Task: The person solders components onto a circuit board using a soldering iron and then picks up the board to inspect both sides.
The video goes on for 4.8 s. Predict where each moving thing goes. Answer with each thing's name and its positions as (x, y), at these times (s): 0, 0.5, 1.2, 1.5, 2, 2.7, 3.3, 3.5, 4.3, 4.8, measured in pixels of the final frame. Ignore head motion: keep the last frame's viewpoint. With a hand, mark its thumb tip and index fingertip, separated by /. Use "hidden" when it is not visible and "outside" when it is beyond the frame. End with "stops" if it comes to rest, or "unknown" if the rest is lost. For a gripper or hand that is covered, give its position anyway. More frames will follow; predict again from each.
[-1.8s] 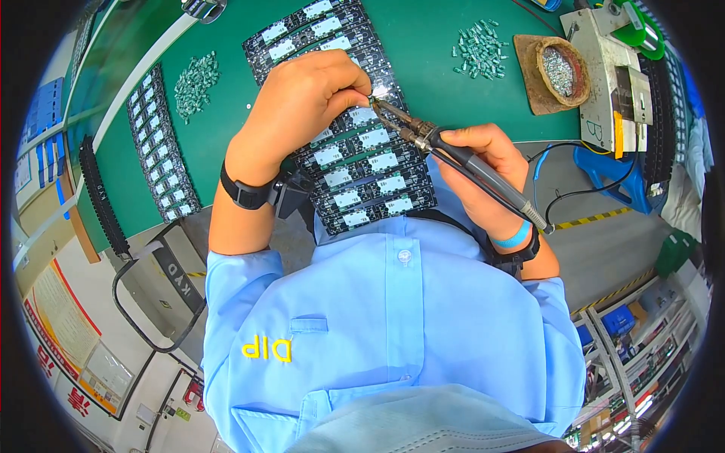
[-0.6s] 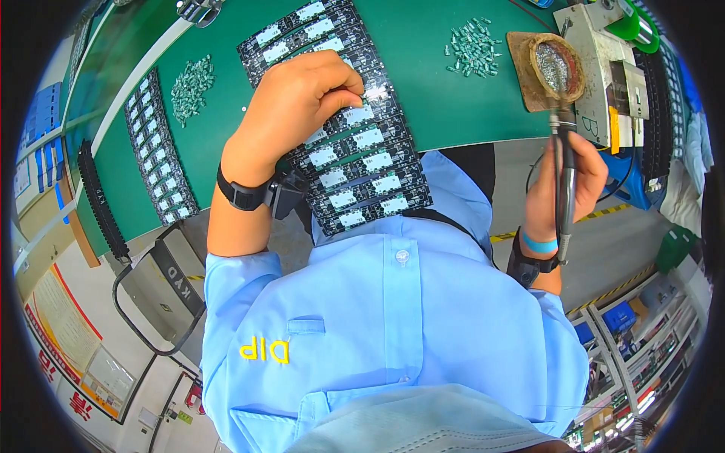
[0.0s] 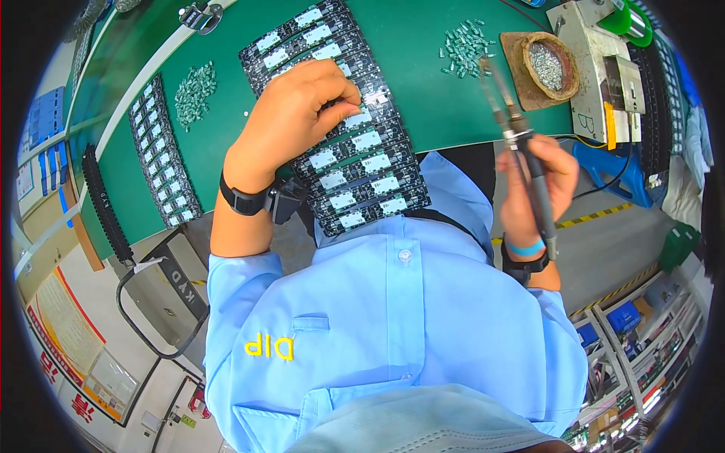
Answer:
soldering iron: (528, 153) (471, 145) (451, 140) (454, 133) (456, 134) (457, 133) (448, 137) stops
left hand: (356, 109)/(351, 100) (355, 107)/(355, 101) (335, 77)/(334, 68) (341, 84)/(343, 74) (345, 84)/(342, 76) stops
right hand: (509, 153)/(535, 139) (454, 158)/(471, 137) (438, 142)/(446, 120) (440, 136)/(451, 114) (444, 136)/(454, 114) (445, 136)/(457, 115) (432, 138)/(438, 116) stops

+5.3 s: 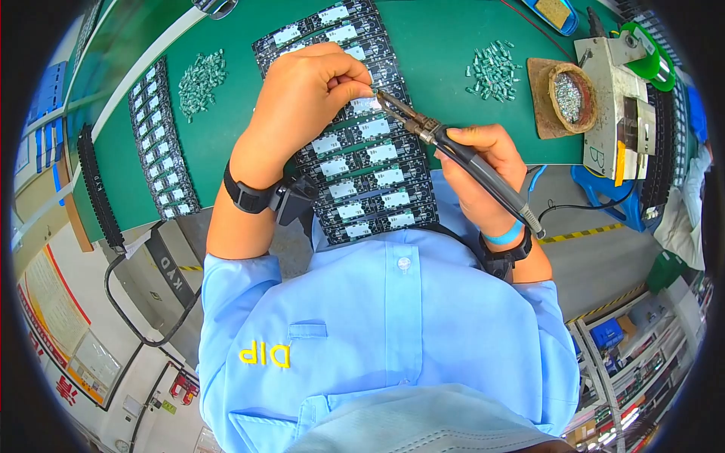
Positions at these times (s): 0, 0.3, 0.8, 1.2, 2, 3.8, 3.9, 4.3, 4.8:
soldering iron: (462, 154) (464, 152) (466, 150) (466, 151) (581, 186) (460, 155) (461, 154) (464, 157) (468, 159)
right hand: (444, 155)/(452, 133) (446, 152)/(452, 128) (446, 151)/(452, 126) (447, 152)/(453, 130) (566, 174)/(588, 173) (439, 157)/(448, 136) (440, 157)/(449, 136) (442, 158)/(454, 136) (445, 160)/(457, 137)

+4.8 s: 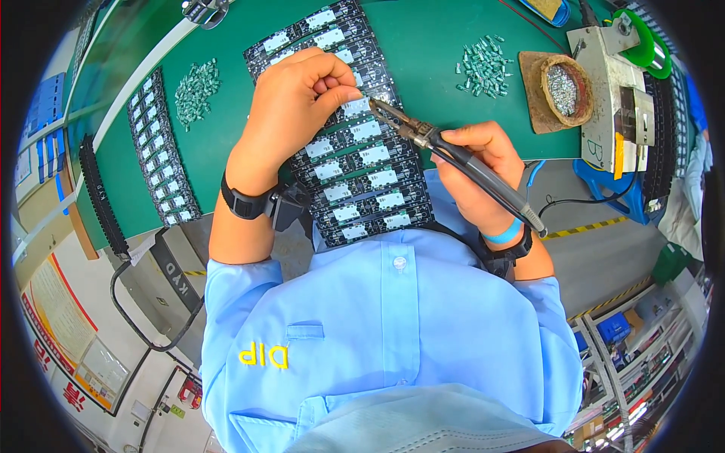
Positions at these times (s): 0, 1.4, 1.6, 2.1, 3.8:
soldering iron: (460, 157) (464, 115) (464, 115) (464, 118) (449, 127)
right hand: (437, 159)/(447, 136) (446, 110)/(460, 92) (447, 112)/(460, 92) (444, 114)/(457, 93) (423, 128)/(430, 105)

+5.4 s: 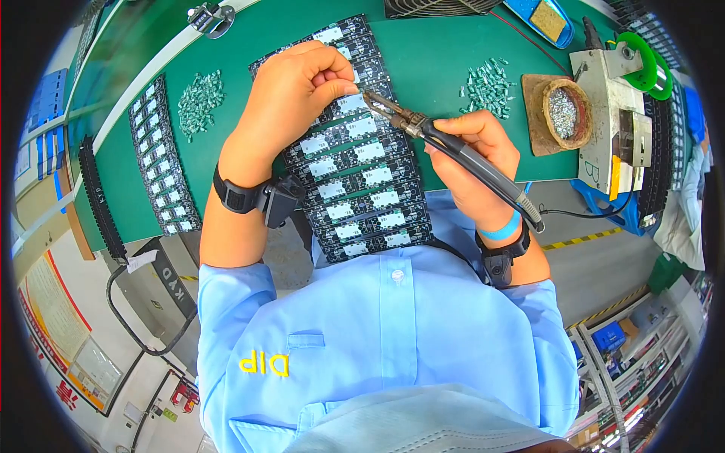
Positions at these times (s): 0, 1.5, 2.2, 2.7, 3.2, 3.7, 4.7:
soldering iron: (455, 148) (483, 138) (452, 133) (451, 135) (451, 135) (455, 135) (445, 132)
left hand: (349, 87)/(344, 77) (346, 79)/(341, 71) (338, 67)/(338, 58) (341, 66)/(340, 56) stops
right hand: (433, 147)/(439, 124) (467, 140)/(489, 119) (429, 132)/(441, 108) (427, 132)/(439, 109) (426, 131)/(436, 109) (428, 130)/(440, 109) (417, 128)/(424, 107)

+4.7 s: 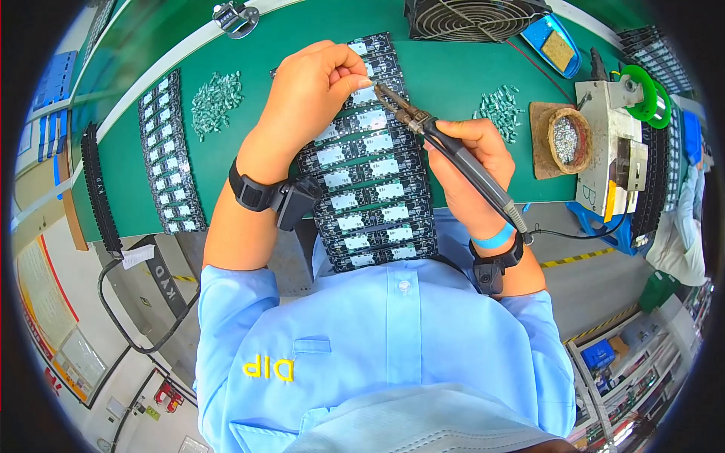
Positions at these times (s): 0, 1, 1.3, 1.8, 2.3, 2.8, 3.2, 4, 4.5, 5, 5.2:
soldering iron: (457, 153) (462, 146) (460, 146) (546, 192) (565, 214) (480, 148) (466, 122) stops
right hand: (430, 148)/(439, 128) (435, 145)/(443, 122) (434, 143)/(442, 120) (531, 188)/(554, 179) (555, 204)/(573, 200) (451, 140)/(467, 119) (435, 108)/(448, 91) stops

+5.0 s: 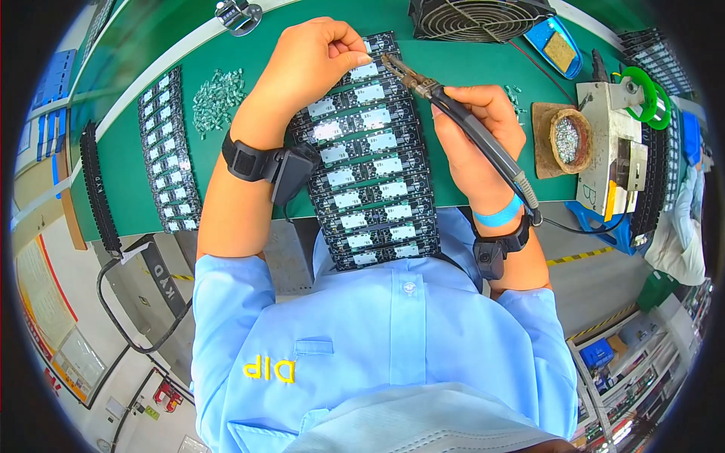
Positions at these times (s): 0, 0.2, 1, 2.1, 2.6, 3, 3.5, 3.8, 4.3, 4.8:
soldering iron: (466, 122) (465, 122) (467, 118) (463, 120) (463, 119) (466, 120) (468, 120) (465, 118) (517, 143) (563, 209)
right hand: (436, 110)/(447, 92) (434, 106)/(449, 93) (434, 107)/(448, 91) (428, 113)/(438, 93) (429, 112)/(437, 90) (431, 113)/(440, 92) (432, 112)/(440, 90) (430, 110)/(438, 89) (500, 139)/(516, 123) (548, 199)/(569, 196)

